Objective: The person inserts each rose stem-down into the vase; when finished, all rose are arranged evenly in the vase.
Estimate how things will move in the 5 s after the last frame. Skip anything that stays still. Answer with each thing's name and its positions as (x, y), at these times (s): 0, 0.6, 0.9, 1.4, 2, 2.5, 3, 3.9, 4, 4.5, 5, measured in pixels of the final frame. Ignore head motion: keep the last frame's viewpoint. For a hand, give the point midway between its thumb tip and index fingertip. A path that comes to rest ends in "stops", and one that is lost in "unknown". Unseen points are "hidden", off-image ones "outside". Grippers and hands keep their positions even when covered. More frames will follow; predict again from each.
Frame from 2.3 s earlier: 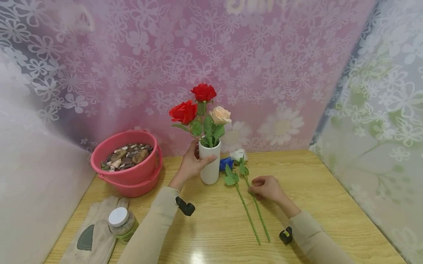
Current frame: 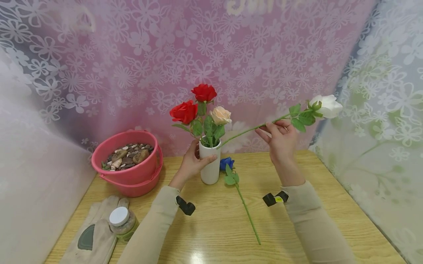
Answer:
white rose: (286, 117) (267, 107) (246, 106) (224, 107) (218, 110) (219, 109) (209, 114) (208, 118) (208, 118) (220, 122) (220, 122)
right hand: (274, 122) (252, 119) (235, 123) (219, 129) (217, 131) (218, 124) (212, 132) (212, 129) (212, 129) (227, 138) (246, 157)

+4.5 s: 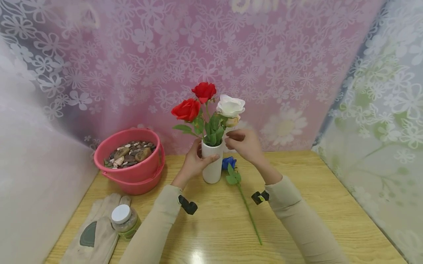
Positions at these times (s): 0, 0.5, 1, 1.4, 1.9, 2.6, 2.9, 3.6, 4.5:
blue rose: (241, 191) (241, 191) (241, 191) (241, 191) (241, 191) (244, 190) (244, 181) (248, 152) (276, 117)
right hand: (230, 137) (248, 157) (249, 171) (247, 181) (246, 185) (246, 187) (247, 177) (251, 153) (271, 121)

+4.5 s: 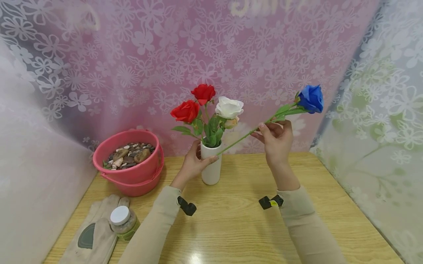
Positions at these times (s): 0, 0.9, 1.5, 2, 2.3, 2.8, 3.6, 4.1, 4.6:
blue rose: (275, 118) (266, 113) (254, 113) (238, 117) (231, 119) (224, 122) (221, 128) (220, 127) (219, 132)
right hand: (269, 122) (260, 117) (246, 120) (232, 127) (227, 130) (225, 133) (221, 135) (220, 133) (222, 140)

